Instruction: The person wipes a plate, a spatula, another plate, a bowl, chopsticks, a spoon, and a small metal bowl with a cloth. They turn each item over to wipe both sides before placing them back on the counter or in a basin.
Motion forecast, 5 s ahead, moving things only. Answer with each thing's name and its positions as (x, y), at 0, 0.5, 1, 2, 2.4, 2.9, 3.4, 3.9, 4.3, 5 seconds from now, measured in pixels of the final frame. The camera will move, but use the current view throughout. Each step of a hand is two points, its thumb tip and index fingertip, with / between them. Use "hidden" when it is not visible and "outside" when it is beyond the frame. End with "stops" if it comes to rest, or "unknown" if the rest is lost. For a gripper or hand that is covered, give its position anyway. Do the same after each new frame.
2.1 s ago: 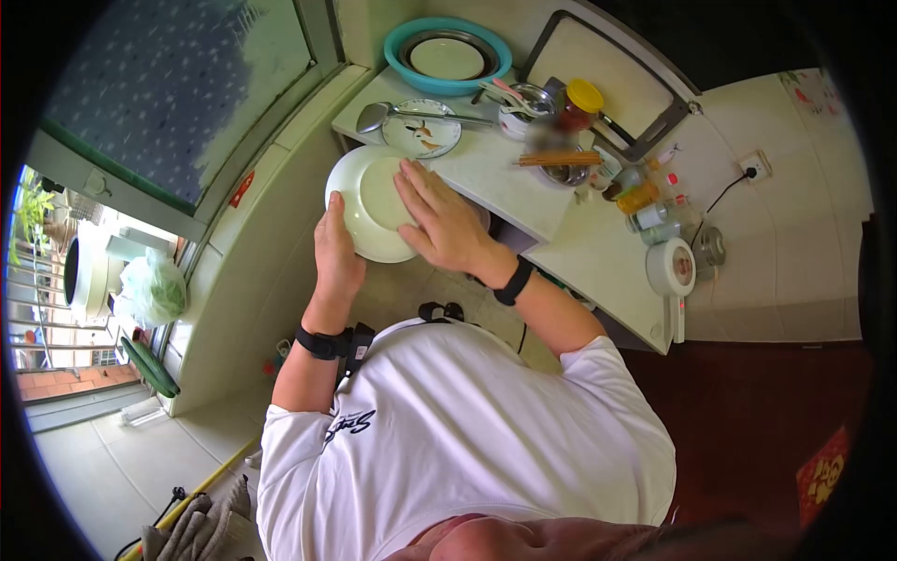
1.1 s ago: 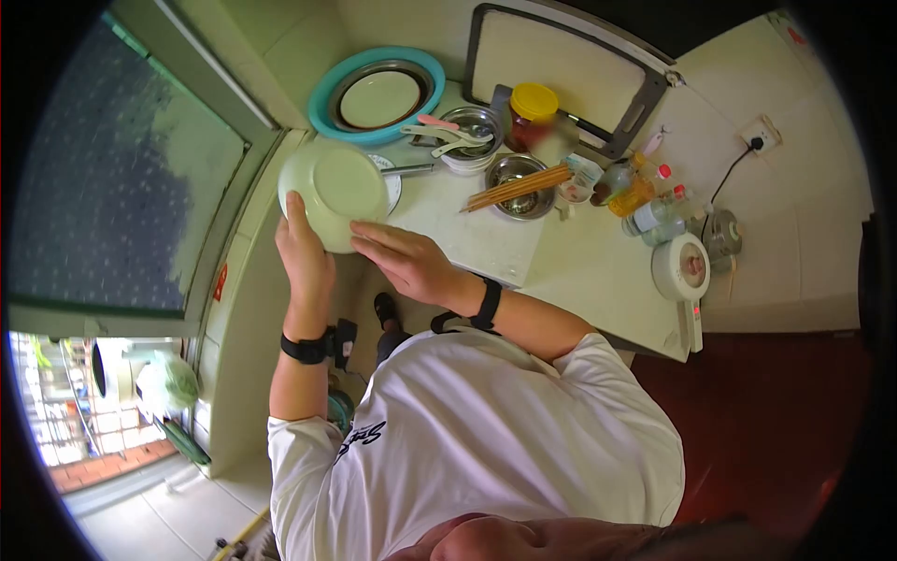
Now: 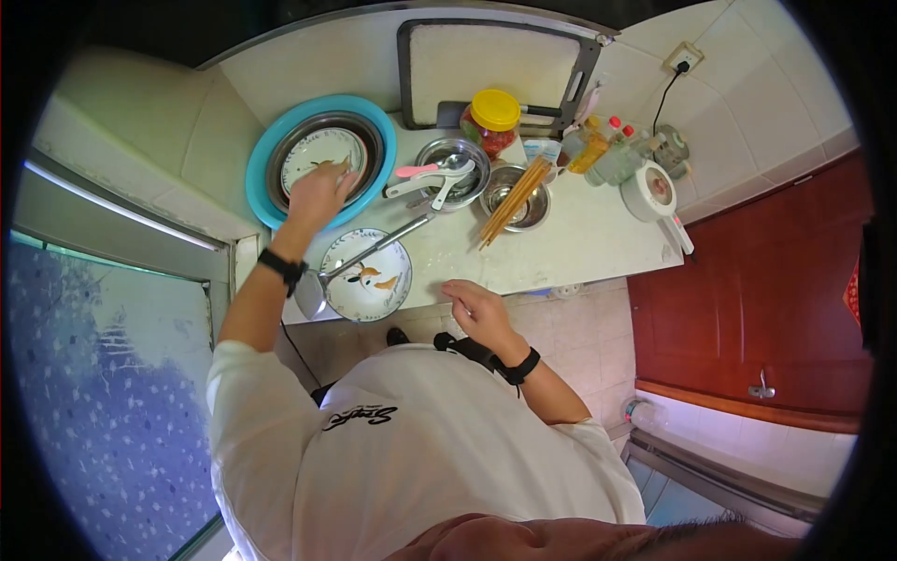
metal spatula: (357, 258) (340, 274) (378, 334) (417, 455) (424, 449) (428, 444) (432, 440) (448, 433) (437, 444) (441, 437)
small white cloth: hidden hidden (465, 339) (434, 422) (418, 460) (428, 419) (421, 344) (420, 397) (478, 310) (416, 390)
left hand: (354, 177)/(348, 168) (353, 282)/(367, 259) (412, 374)/(374, 365) (459, 500)/(462, 499) (467, 502)/(469, 499) (469, 505)/(471, 503) (466, 502)/(470, 500) (463, 502)/(464, 494) (465, 494)/(472, 486) (475, 493)/(461, 478)
right hand: (458, 302)/(446, 291) (446, 282)/(434, 269) (450, 350)/(440, 342) (428, 441)/(407, 457) (431, 462)/(414, 473) (444, 416)/(423, 415) (428, 351)/(407, 352) (431, 398)/(415, 400) (483, 295)/(461, 291) (428, 377)/(399, 375)

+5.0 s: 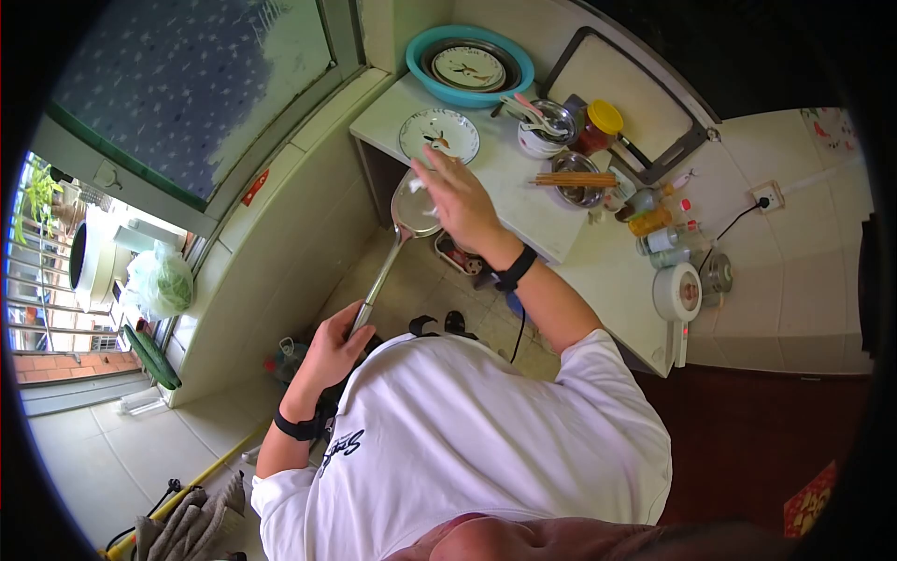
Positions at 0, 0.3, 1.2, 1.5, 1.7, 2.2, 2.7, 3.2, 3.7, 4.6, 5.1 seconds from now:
metal spatula: (398, 245) (398, 244) (401, 253) (404, 253) (405, 262) (386, 245) (407, 229) (437, 218) (435, 68) (432, 50) (423, 52)
small white cloth: (419, 187) (443, 185) (424, 188) (418, 189) (454, 176) (466, 193) (429, 155) (461, 152) hidden hidden hidden
left hand: (372, 328)/(373, 309) (371, 328)/(375, 314) (374, 328)/(377, 315) (370, 333)/(369, 308) (367, 342)/(364, 315) (360, 334)/(356, 306) (383, 317)/(377, 290) (414, 300)/(409, 279) (409, 104)/(406, 78) (406, 68)/(402, 58) (365, 31)/(397, 66)
right hand: (435, 188)/(422, 160) (454, 188)/(442, 171) (416, 237)/(402, 213) (417, 209)/(412, 187) (457, 174)/(458, 168) (446, 191)/(444, 183) (439, 190)/(427, 165) (476, 180)/(463, 164) (515, 234)/(509, 225) stops

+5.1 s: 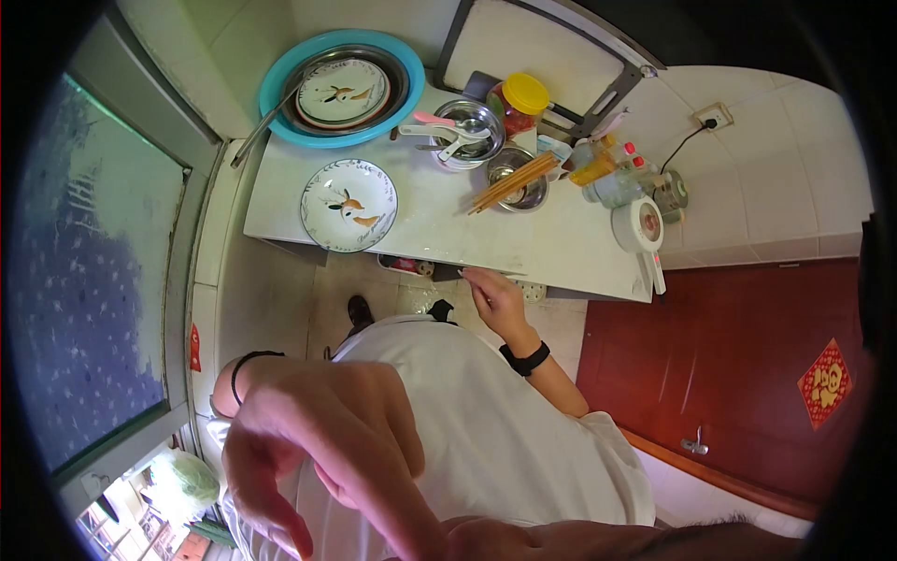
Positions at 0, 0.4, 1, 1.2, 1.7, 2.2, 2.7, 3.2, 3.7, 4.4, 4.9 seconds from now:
white plate with deer pattern: (349, 205) (349, 205) (350, 203) (349, 204) (323, 287) (344, 368) (362, 382) (372, 363) (368, 365) (369, 355) (390, 364)
small white cloth: hidden hidden (443, 258) (436, 263) (460, 289) (375, 352) hidden hidden hidden hidden (349, 331)
left hand: (316, 548)/(409, 556) outside (315, 224)/(308, 218) (311, 217)/(303, 206) (296, 309)/(283, 292) (317, 389)/(315, 373) (328, 398)/(331, 378) (328, 388)/(333, 362) (320, 387)/(326, 359) (326, 372)/(326, 350) (354, 376)/(344, 348)
right hand: (475, 285)/(467, 275) (467, 280)/(458, 271) (447, 255)/(438, 247) (439, 257)/(429, 253) (461, 281)/(450, 279) (391, 350)/(375, 347) (401, 405)/(372, 364) (391, 451)/(351, 404) (367, 389)/(329, 354) (388, 389)/(357, 382) (364, 338)/(349, 318)

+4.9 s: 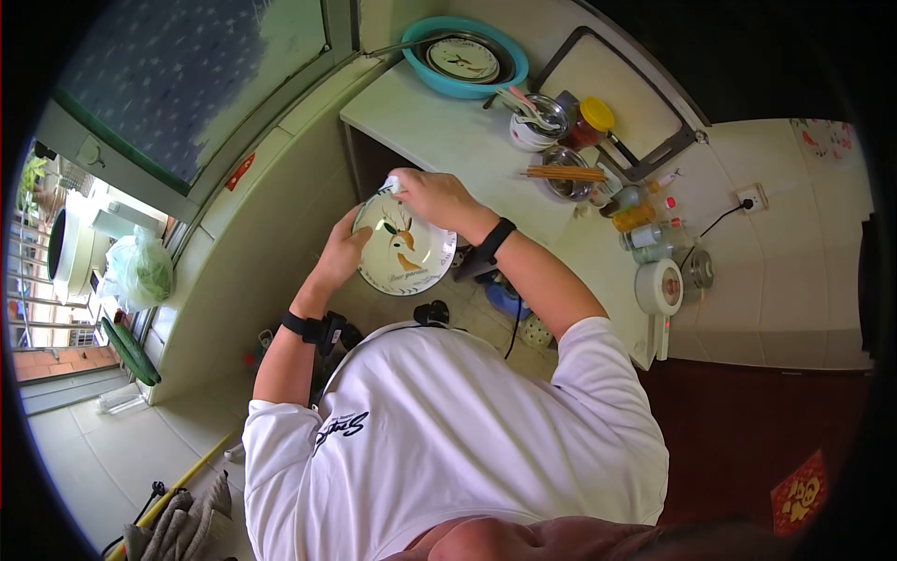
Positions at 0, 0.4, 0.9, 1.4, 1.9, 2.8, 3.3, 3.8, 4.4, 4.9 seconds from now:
white plate with deer pattern: (404, 243) (393, 238) (402, 240) (381, 204) (378, 205) (357, 168) (385, 186) (403, 213) (403, 233) (383, 209)
small white cloth: (391, 185) (423, 192) (410, 186) (420, 183) (430, 180) (437, 178) (441, 176) (401, 222) (435, 184) hidden
left hand: (369, 230)/(374, 208) (359, 224)/(361, 204) (368, 223)/(373, 203) (340, 200)/(337, 178) (346, 201)/(340, 175) (309, 189)/(302, 174) (355, 223)/(384, 190) (404, 233)/(399, 219) (396, 255)/(395, 230) (366, 218)/(362, 188)
right hand: (399, 197)/(396, 176) (417, 204)/(428, 199) (399, 200)/(410, 186) (412, 186)/(416, 189) (416, 183)/(423, 182) (389, 188)/(376, 195) (427, 176)/(421, 185) (398, 222)/(383, 192) (439, 180)/(417, 174) (437, 228)/(441, 189)

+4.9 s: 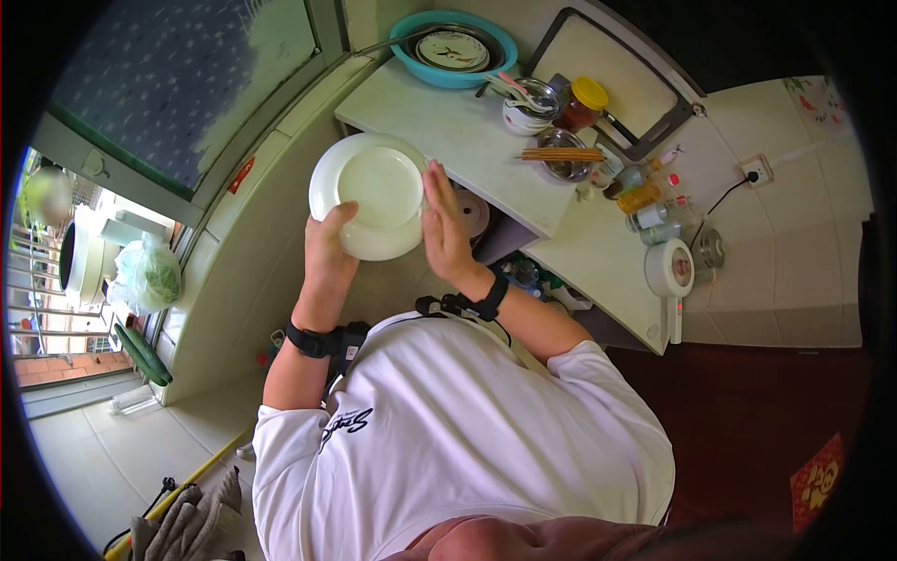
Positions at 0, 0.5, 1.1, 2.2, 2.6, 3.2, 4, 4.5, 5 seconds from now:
white plate with deer pattern: (371, 196) (380, 191) (376, 203) (386, 228) (369, 203) (396, 219) (369, 182) (360, 169) (324, 167)
left hand: (354, 205)/(351, 178) (350, 192)/(360, 179) (351, 197)/(362, 189) (384, 222)/(382, 230) (342, 205)/(354, 205) (374, 208)/(381, 186) (334, 175)/(351, 168) (313, 169)/(331, 161) (279, 172)/(297, 164)
right hand: (426, 211)/(426, 172) (377, 238)/(359, 184) (403, 203)/(407, 153) (360, 202)/(349, 195) (411, 154)/(395, 156) (400, 166)/(387, 161) (368, 214)/(358, 176) (457, 183)/(457, 191) (402, 237)/(415, 245)

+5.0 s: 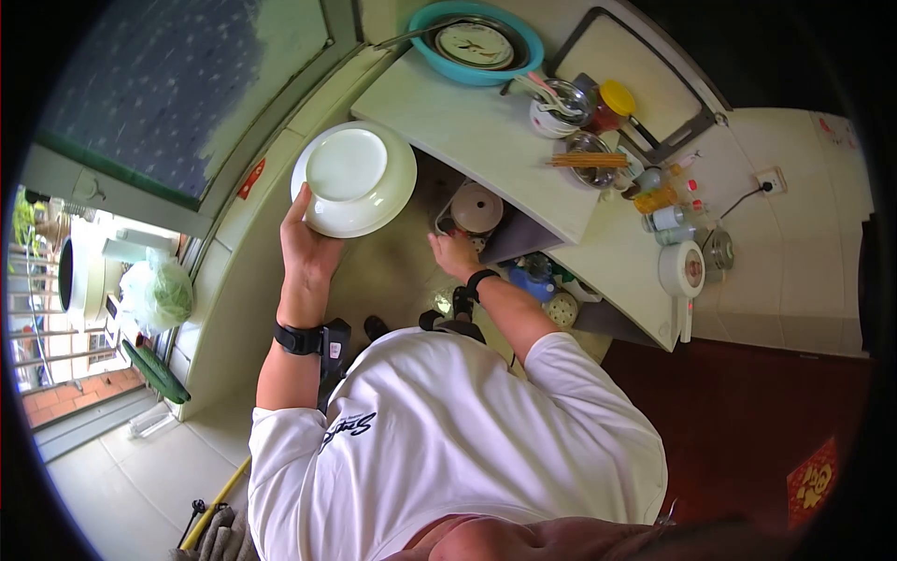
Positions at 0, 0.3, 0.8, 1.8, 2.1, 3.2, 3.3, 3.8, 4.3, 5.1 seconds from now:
white plate with deer pattern: (353, 178) (316, 205) (347, 202) (403, 234) (405, 244) (406, 254) (404, 253) (408, 258) (408, 259) (426, 255)
small white cloth: hidden (414, 206) (375, 186) (420, 166) (421, 171) (428, 192) (429, 194) (423, 204) (427, 196) (433, 183)
left hand: (304, 185)/(322, 173) (272, 215)/(290, 203) (306, 216)/(326, 202) (390, 231)/(397, 222) (397, 239)/(404, 231) (405, 263)/(404, 256) (397, 267)/(397, 258) (406, 271)/(403, 265) (409, 273)/(410, 265) (406, 242)/(414, 222)
right hand: (427, 242)/(440, 249) (402, 209)/(400, 201) (385, 179)/(380, 145) (425, 160)/(402, 157) (378, 207)/(357, 189) (398, 203)/(384, 193) (422, 179)/(400, 180) (423, 188)/(405, 185) (394, 243)/(383, 227) (415, 183)/(403, 186)

